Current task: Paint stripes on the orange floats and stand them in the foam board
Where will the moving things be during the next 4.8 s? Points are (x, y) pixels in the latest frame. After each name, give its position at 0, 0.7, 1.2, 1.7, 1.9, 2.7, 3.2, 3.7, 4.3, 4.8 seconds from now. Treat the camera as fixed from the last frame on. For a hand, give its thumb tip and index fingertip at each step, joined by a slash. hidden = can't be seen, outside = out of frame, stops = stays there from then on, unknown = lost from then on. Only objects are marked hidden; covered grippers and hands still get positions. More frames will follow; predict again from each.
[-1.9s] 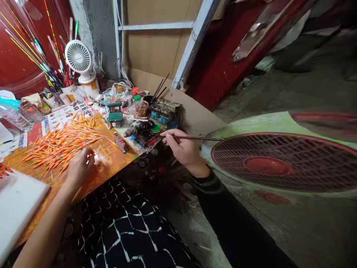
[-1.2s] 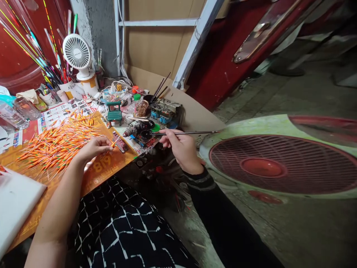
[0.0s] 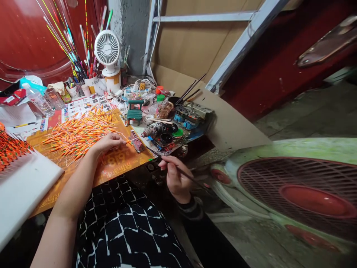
thin dark paintbrush: (178, 169) (149, 169) (147, 168) (147, 166) (142, 168) (134, 174) (131, 175) (128, 177) (134, 174) (134, 174)
right hand: (169, 164)/(161, 158) (143, 162)/(137, 157) (142, 162)/(136, 157) (143, 162)/(136, 157) (138, 168)/(133, 162) (130, 171)/(126, 163) (127, 173)/(122, 164) (125, 175)/(118, 167) (131, 171)/(127, 163) (131, 171)/(126, 162)

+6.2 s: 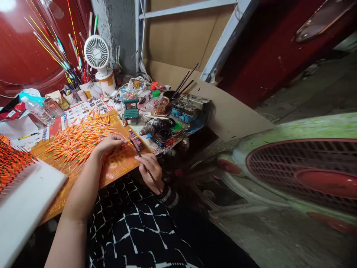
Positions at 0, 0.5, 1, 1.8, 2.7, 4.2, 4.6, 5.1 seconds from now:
thin dark paintbrush: (146, 167) (146, 167) (147, 166) (126, 175) (124, 176) (180, 169) stops
orange fishing float: (127, 141) (127, 141) (128, 141) (101, 160) outside hidden hidden hidden
orange fishing float: hidden hidden hidden (128, 151) (128, 151) (128, 141) hidden hidden
left hand: (129, 142)/(122, 147) (129, 142)/(122, 147) (127, 142)/(124, 147) (109, 169)/(110, 167) outside (125, 143)/(127, 142) (116, 157)/(116, 155) (103, 148)/(105, 139)
right hand: (142, 163)/(135, 158) (142, 163)/(134, 157) (145, 162)/(137, 155) (112, 170)/(110, 170) (115, 177)/(116, 172) (167, 160)/(160, 153) stops

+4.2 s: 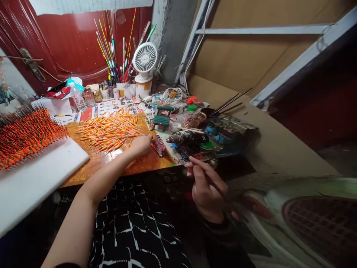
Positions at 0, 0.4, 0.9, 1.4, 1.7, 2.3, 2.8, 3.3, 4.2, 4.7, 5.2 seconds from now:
thin dark paintbrush: (208, 179) (204, 178) (207, 180) (241, 187) (254, 168) (241, 153) (258, 163) (264, 158) (256, 166) (193, 173) (171, 170)
orange fishing float: hidden hidden hidden hidden hidden (148, 142) (144, 137) (140, 131) (152, 141) stops
left hand: (150, 142)/(151, 142) (137, 152)/(137, 151) (127, 141)/(130, 134) (136, 135)/(135, 137) (138, 134)/(139, 135) (150, 144)/(150, 143) (144, 140)/(140, 140) (141, 133)/(139, 135) (152, 143)/(147, 145) (153, 142)/(148, 145) (155, 142)/(151, 146)
right hand: (195, 167)/(189, 159) (192, 168)/(186, 161) (194, 168)/(188, 161) (215, 165)/(209, 158) (232, 155)/(222, 151) (214, 143)/(206, 145) (225, 149)/(216, 149) (232, 145)/(219, 146) (230, 153)/(221, 151) (183, 166)/(177, 160) (165, 164)/(162, 157)

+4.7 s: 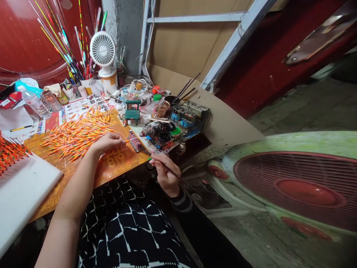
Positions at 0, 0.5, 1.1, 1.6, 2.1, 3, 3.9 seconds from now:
thin dark paintbrush: (166, 167) (148, 167) (146, 166) (137, 174) (133, 175) (128, 177) (149, 163)
right hand: (156, 162)/(151, 158) (142, 162)/(137, 156) (141, 161)/(135, 156) (134, 170)/(128, 164) (130, 172)/(125, 163) (124, 175)/(118, 166) (142, 156)/(137, 147)

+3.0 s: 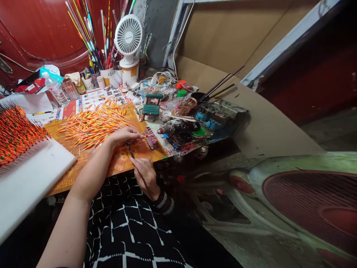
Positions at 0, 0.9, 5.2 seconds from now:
thin dark paintbrush: (139, 170) (164, 160) hidden
orange fishing float: (142, 136) (136, 139) outside
left hand: (145, 138)/(136, 142) (141, 139)/(133, 141) outside
right hand: (136, 168)/(131, 158) (157, 152)/(153, 142) unknown

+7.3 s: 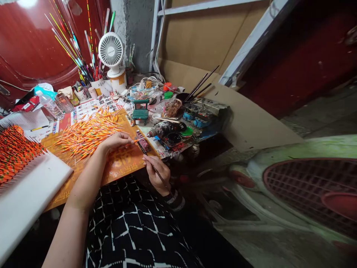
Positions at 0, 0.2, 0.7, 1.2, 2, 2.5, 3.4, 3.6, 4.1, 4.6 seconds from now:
thin dark paintbrush: (155, 168) (154, 168) (151, 167) (142, 173) (138, 175) (133, 177) (154, 160) (146, 162) (112, 189) (120, 185)
orange fishing float: (134, 141) (134, 141) (134, 141) (133, 143) (133, 143) (133, 144) (129, 149) (119, 154) (80, 175) (8, 193)
left hand: (134, 144)/(132, 147) (134, 143)/(132, 147) (135, 143)/(132, 148) (136, 143)/(129, 148) (136, 145)/(132, 148) (136, 145)/(131, 149) (128, 150)/(124, 153) (120, 152)/(120, 157) (82, 183)/(84, 181) (15, 195)/(18, 194)
right hand: (148, 163)/(143, 156) (147, 163)/(141, 157) (147, 163)/(140, 157) (140, 171)/(134, 163) (135, 172)/(129, 163) (131, 175)/(124, 166) (146, 150)/(141, 143) (136, 155)/(131, 151) (98, 185)/(97, 181) (107, 182)/(106, 178)

